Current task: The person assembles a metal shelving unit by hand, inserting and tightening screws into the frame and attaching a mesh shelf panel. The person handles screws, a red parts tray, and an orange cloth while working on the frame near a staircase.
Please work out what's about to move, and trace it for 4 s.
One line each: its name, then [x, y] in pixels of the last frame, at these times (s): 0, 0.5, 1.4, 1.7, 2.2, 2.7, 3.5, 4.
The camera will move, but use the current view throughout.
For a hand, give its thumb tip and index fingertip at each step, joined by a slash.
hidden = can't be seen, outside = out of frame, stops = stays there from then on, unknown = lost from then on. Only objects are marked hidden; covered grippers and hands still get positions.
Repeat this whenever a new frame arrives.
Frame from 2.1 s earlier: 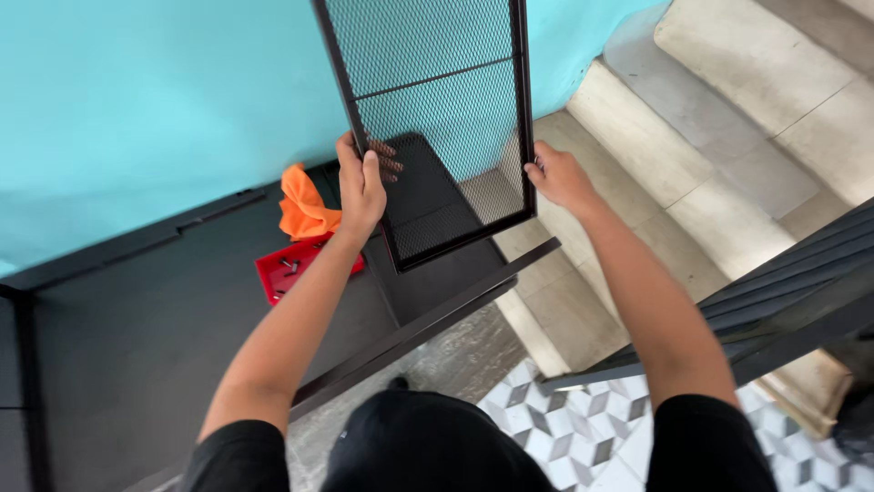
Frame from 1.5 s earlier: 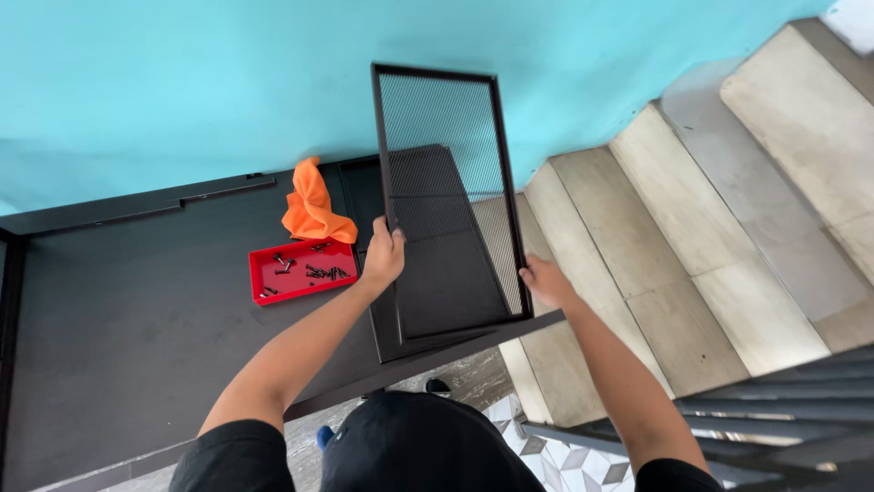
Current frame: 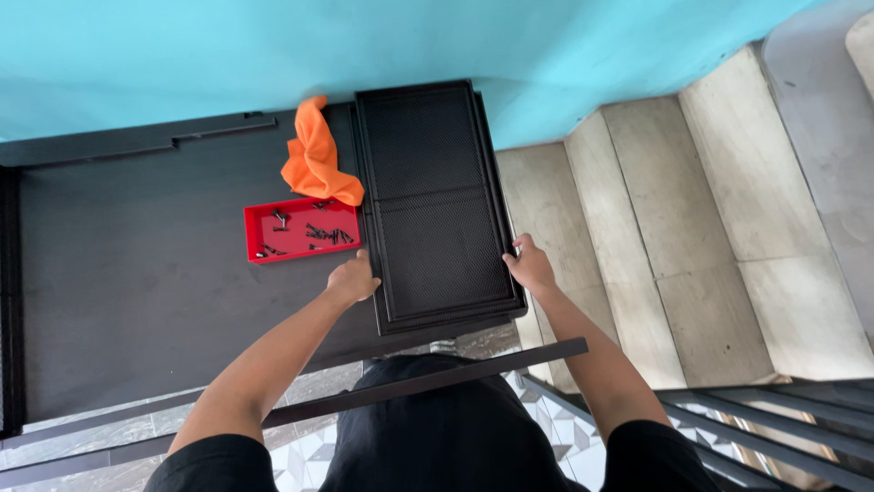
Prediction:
small silver hex key: hidden hidden hidden hidden hidden hidden [625, 363] [432, 455]
left hand: [378, 281]/[360, 260] [371, 272]/[365, 284] [371, 270]/[366, 280] [371, 268]/[366, 282] [370, 268]/[364, 278] [371, 288]/[360, 281] [350, 421]/[355, 387] [314, 435]/[319, 399]
right hand: [506, 256]/[516, 247] [512, 260]/[518, 256] [514, 258]/[518, 256] [513, 256]/[518, 254] [513, 256]/[517, 256] [522, 247]/[526, 248] [608, 346]/[611, 344] [416, 449]/[425, 431]

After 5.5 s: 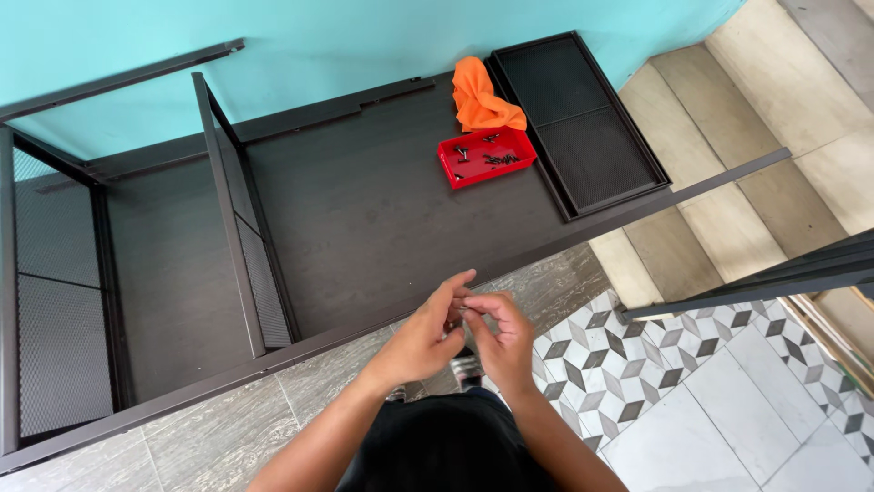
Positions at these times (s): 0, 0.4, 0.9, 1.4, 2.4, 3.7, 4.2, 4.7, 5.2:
small silver hex key: [459, 310] hidden hidden hidden hidden [384, 476] [341, 491] [327, 415] [315, 345]
left hand: [461, 333]/[469, 273] [472, 290]/[451, 285] [482, 289]/[460, 277] [483, 286]/[462, 274] [424, 297]/[428, 309] outside/[382, 479] outside/[312, 485] [195, 377]/[191, 343] [216, 374]/[229, 347]
right hand: [467, 311]/[467, 300] [503, 294]/[504, 257] [489, 286]/[498, 276] [490, 279]/[496, 273] [496, 296]/[496, 255] [387, 490]/[379, 484] outside/[333, 490] [316, 414]/[311, 411] [318, 340]/[315, 332]

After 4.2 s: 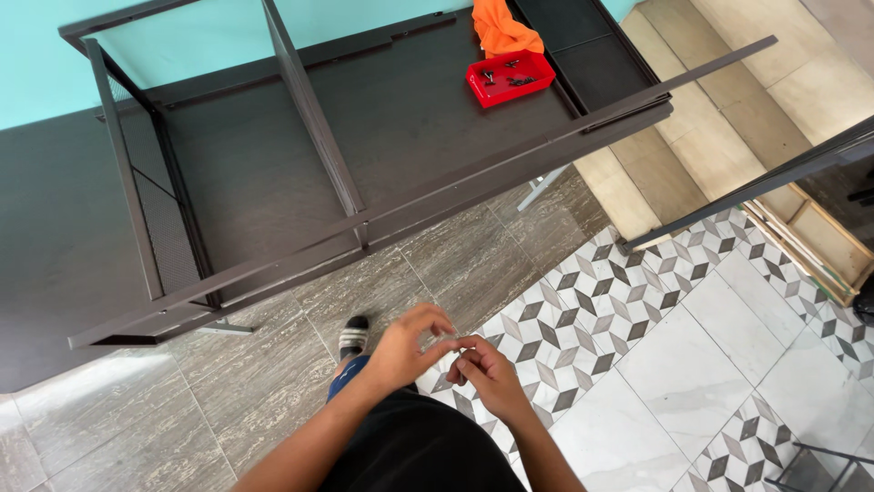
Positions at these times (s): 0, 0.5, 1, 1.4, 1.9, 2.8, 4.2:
small silver hex key: [457, 350] [436, 290] [417, 235] [413, 231] [441, 258] [363, 257] [365, 252]
left hand: [451, 344]/[445, 330] [332, 250]/[326, 222] [344, 253]/[348, 233] [344, 255]/[349, 234] [348, 251]/[361, 200] [344, 245]/[364, 221] [337, 244]/[368, 220]
right hand: [460, 360]/[450, 350] [415, 302]/[410, 301] [419, 231]/[415, 224] [420, 218]/[415, 212] [451, 246]/[453, 238] [379, 249]/[379, 253] [380, 247]/[381, 252]

